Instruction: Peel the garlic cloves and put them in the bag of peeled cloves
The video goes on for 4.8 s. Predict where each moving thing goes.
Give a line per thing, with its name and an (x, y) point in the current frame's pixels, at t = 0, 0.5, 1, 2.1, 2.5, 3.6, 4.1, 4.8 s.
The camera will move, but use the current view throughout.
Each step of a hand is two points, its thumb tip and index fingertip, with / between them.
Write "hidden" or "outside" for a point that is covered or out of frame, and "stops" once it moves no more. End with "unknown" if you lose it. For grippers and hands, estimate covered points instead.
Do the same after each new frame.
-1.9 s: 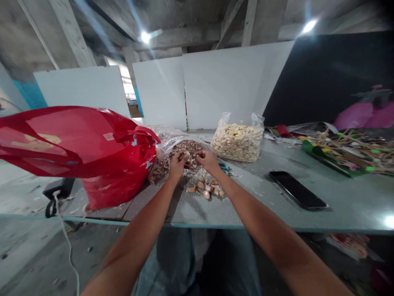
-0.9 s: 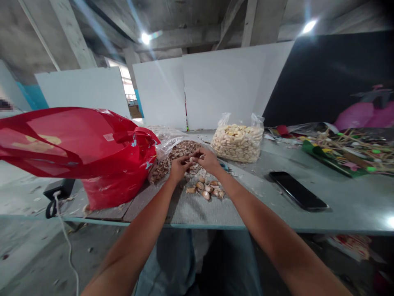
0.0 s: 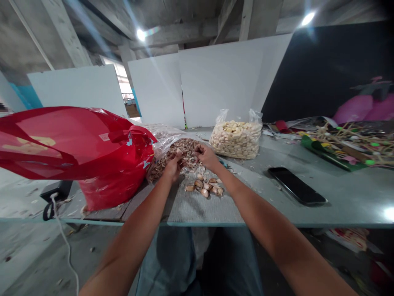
garlic clove: (179, 154) (189, 155) (190, 159) (186, 152) (188, 155) (182, 151) (188, 153) (189, 154)
left hand: (183, 152)/(182, 153) (192, 157)/(190, 152) (191, 162)/(191, 157) (187, 153)/(186, 147) (192, 156)/(190, 152) (185, 152)/(183, 148) (190, 155)/(188, 150) (191, 155)/(190, 150)
right hand: (194, 154)/(196, 152) (192, 153)/(189, 155) (192, 159)/(192, 162) (198, 152)/(198, 154) (191, 153)/(189, 154) (199, 152)/(198, 154) (191, 155)/(189, 155) (195, 154)/(194, 154)

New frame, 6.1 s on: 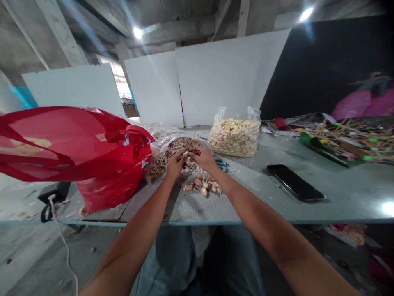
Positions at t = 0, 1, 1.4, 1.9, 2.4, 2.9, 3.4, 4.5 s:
garlic clove: (186, 154) (187, 154) (187, 153) (187, 154) (186, 154) (183, 153) (186, 152) (207, 135)
left hand: (189, 155)/(188, 150) (189, 155)/(187, 157) (189, 156)/(188, 157) (190, 156)/(188, 150) (190, 157)/(186, 154) (186, 154)/(184, 151) (187, 154)/(186, 149) (176, 148)/(178, 146)
right hand: (189, 153)/(187, 151) (191, 156)/(188, 156) (191, 155)/(190, 153) (197, 152)/(194, 150) (189, 153)/(189, 152) (194, 153)/(191, 152) (188, 155)/(186, 153) (207, 139)/(204, 133)

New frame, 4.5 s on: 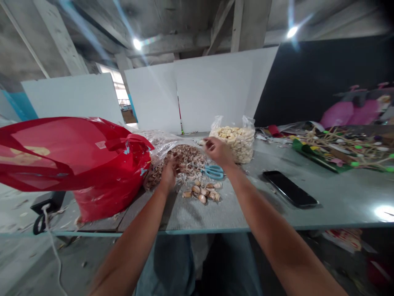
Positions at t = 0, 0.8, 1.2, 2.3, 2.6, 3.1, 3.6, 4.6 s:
garlic clove: hidden hidden (196, 181) (188, 165) (188, 164) (190, 164) (185, 161) (188, 163)
left hand: (175, 155)/(178, 153) (170, 159)/(170, 160) (174, 159)/(175, 159) (193, 168)/(192, 166) (193, 168)/(192, 166) (192, 168)/(192, 167) (189, 162)/(186, 163) (189, 164)/(190, 161)
right hand: (206, 146)/(203, 141) (204, 168)/(198, 167) (199, 184)/(194, 183) (190, 164)/(188, 161) stops

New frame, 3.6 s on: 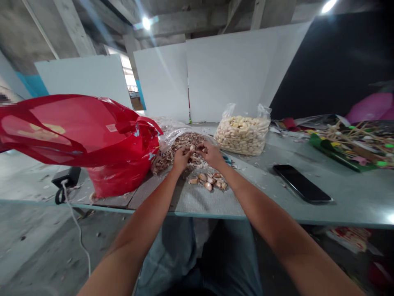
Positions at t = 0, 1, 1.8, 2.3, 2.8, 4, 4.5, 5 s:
garlic clove: (192, 149) (196, 152) (195, 150) (191, 150) (183, 145) stops
blue-handled scissors: (226, 160) (226, 160) (226, 160) (217, 161) (215, 154) (207, 149) (210, 154) (210, 155)
left hand: (197, 149)/(194, 151) (196, 152)/(197, 150) (197, 152)/(197, 149) (194, 148)/(193, 153) (184, 144)/(185, 148) stops
right hand: (197, 151)/(196, 149) (199, 151)/(196, 150) (204, 148)/(201, 147) (218, 163)/(212, 155) (213, 159)/(213, 149) (205, 151)/(202, 143) (209, 156)/(202, 149) (209, 157)/(202, 151)

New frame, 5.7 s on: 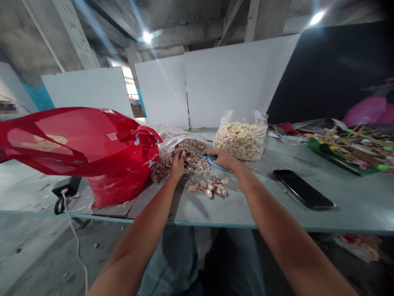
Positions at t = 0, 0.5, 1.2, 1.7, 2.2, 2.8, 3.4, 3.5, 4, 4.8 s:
garlic clove: (183, 153) (182, 155) (182, 155) (183, 153) (190, 155) (195, 157) (195, 158) (195, 158) (192, 154) (193, 154)
blue-handled scissors: (211, 160) (209, 162) (209, 163) (209, 159) (205, 167) stops
left hand: (185, 151)/(186, 153) (186, 152)/(185, 155) (186, 152)/(186, 155) (185, 151)/(186, 152) (193, 155)/(191, 151) (197, 159)/(195, 157) (198, 160)/(195, 158) (198, 160)/(195, 158) (192, 154)/(191, 151) (196, 156)/(195, 154)
right hand: (209, 161)/(202, 154) (207, 164)/(201, 156) (208, 165)/(201, 158) (207, 159)/(202, 153) (204, 160)/(200, 159) (198, 157)/(195, 157) (199, 158)/(196, 157) (199, 158)/(196, 157) (201, 155)/(200, 156) (197, 157)/(193, 156)

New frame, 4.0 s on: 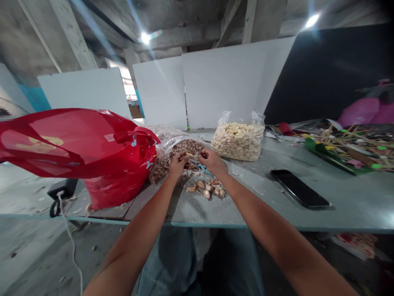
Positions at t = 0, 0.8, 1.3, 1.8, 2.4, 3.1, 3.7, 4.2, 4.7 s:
left hand: (190, 155)/(189, 152) (194, 157)/(193, 155) (197, 162)/(195, 159) (196, 163)/(195, 159) (196, 163)/(194, 159) (189, 155)/(189, 152) (193, 157)/(192, 152) (195, 161)/(193, 158) (191, 156)/(189, 155)

